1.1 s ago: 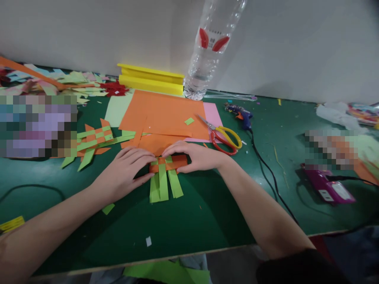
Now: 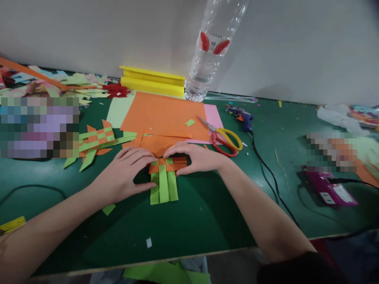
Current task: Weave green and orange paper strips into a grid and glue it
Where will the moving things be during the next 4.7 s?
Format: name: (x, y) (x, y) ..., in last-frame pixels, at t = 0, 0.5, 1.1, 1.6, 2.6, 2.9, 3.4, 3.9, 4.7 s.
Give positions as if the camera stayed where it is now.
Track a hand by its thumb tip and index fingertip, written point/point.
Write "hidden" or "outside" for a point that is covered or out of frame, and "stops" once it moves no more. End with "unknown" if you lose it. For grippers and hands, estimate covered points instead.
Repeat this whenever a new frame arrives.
long orange paper strip: (169, 137) (169, 137) (170, 135) (172, 147) (146, 154) (133, 149) (101, 142) (100, 139) (129, 155)
left hand: (155, 183)/(156, 163) (145, 161)/(145, 150) (143, 160)/(146, 155) (147, 162)/(149, 160) (136, 159)/(143, 161) (132, 151)/(127, 150) (115, 139)/(107, 138) (110, 135)/(105, 134) (130, 153)/(134, 150)
right hand: (177, 175)/(163, 159) (172, 150)/(168, 144) (184, 139)/(181, 134) (177, 135)/(179, 128) (165, 150)/(167, 134) (164, 154)/(164, 146) (165, 163)/(163, 158) (169, 163)/(165, 163) (170, 161)/(162, 160)

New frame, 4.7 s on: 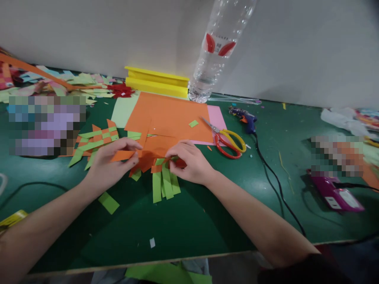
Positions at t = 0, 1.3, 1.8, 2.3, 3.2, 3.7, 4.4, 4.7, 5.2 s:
green and orange woven paper grid: (165, 173) (165, 169) (165, 167) (165, 170) (164, 169) (163, 169) (160, 167) stops
long orange paper strip: (133, 155) (146, 173) (144, 174) (146, 169) (141, 171) (140, 169) (137, 164) stops
left hand: (135, 153)/(138, 150) (149, 178)/(154, 167) (151, 175)/(156, 170) (154, 177)/(154, 170) (154, 181)/(148, 177) (154, 175)/(150, 169) (147, 165)/(147, 167) (147, 164)/(147, 167) (149, 167)/(150, 161)
right hand: (173, 161)/(166, 161) (175, 156)/(169, 157) (169, 155)/(164, 151) (164, 170)/(158, 160) (162, 191)/(152, 155) (163, 170)/(160, 170) (154, 198)/(158, 174) (154, 191)/(160, 175) (156, 176)/(164, 176)

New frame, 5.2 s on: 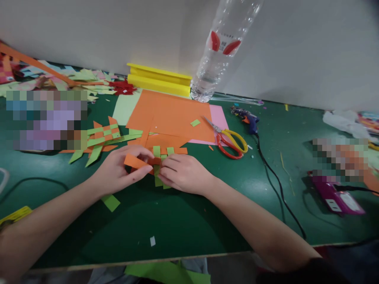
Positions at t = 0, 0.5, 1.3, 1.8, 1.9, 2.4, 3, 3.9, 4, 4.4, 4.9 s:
long orange paper strip: (139, 164) (140, 164) (139, 165) (146, 170) (148, 169) (166, 171) (168, 172) stops
left hand: (151, 166)/(152, 160) (156, 169)/(159, 148) (155, 169)/(161, 152) (152, 180)/(149, 165) (154, 180)/(150, 167) (158, 180)/(157, 177) (152, 176)/(150, 181) (158, 181)/(164, 178) stops
right hand: (157, 175)/(165, 175) (157, 176)/(165, 177) (162, 166)/(165, 167) (166, 157)/(166, 161) (166, 156)/(166, 161) (166, 157)/(167, 161) (168, 156)/(165, 165) (174, 173)/(166, 168) (175, 176)/(167, 167) (177, 191)/(165, 168) (178, 180)/(164, 167)

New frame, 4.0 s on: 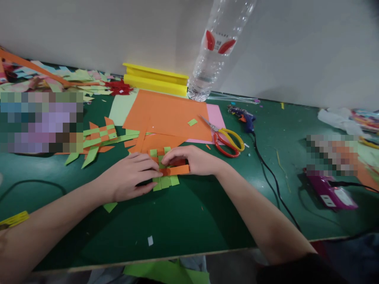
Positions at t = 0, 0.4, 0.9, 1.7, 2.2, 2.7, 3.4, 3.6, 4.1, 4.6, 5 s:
left hand: (156, 181)/(161, 178) (155, 181)/(161, 177) (156, 181)/(161, 177) (155, 181)/(161, 176) (155, 181)/(162, 175) (155, 182)/(164, 176) (153, 172)/(161, 166) (157, 174)/(160, 154) (158, 177)/(157, 150) stops
right hand: (172, 175)/(164, 167) (175, 190)/(162, 168) (175, 179)/(161, 167) (180, 179)/(161, 169) (169, 170)/(160, 157) (167, 156)/(161, 155) (179, 137)/(176, 144) (180, 139)/(180, 149) (175, 162)/(178, 158) (178, 163)/(176, 159) (179, 159)/(177, 155)

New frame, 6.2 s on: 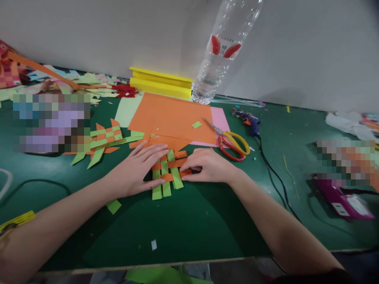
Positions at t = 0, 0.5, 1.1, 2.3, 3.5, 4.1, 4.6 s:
long orange paper strip: (168, 177) (164, 178) (164, 179) (180, 176) (172, 172) (164, 174) (165, 176)
left hand: (167, 181)/(170, 152) (169, 190)/(175, 157) (168, 191)/(172, 161) (167, 197)/(179, 174) (164, 198)/(176, 178) (149, 158)/(157, 152) (149, 158)/(159, 145)
right hand: (182, 178)/(182, 176) (178, 181)/(179, 179) (179, 179)/(181, 177) (179, 178)/(187, 177) (180, 174)/(186, 173) (178, 178)/(176, 167) (179, 174)/(180, 172)

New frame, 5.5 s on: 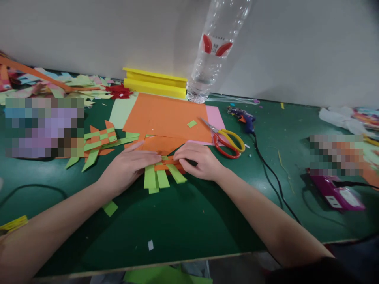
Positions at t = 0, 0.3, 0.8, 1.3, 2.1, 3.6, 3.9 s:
green and orange woven paper grid: (161, 167) (149, 147) (138, 138) (143, 143) (164, 163) (169, 165) (169, 165)
long orange paper strip: (161, 167) (156, 147) (143, 141) (146, 146) (165, 164) (169, 162) (169, 162)
left hand: (148, 162)/(162, 162) (142, 156)/(140, 166) (142, 150)/(126, 162) (145, 153)/(135, 164) (156, 174)/(141, 181) (157, 179)/(163, 179) (158, 181)/(162, 180)
right hand: (181, 160)/(174, 163) (189, 148)/(181, 140) (175, 165)/(179, 165) (196, 138)/(194, 135) (173, 173)/(168, 145) (178, 172)/(190, 168) (179, 176)/(189, 168)

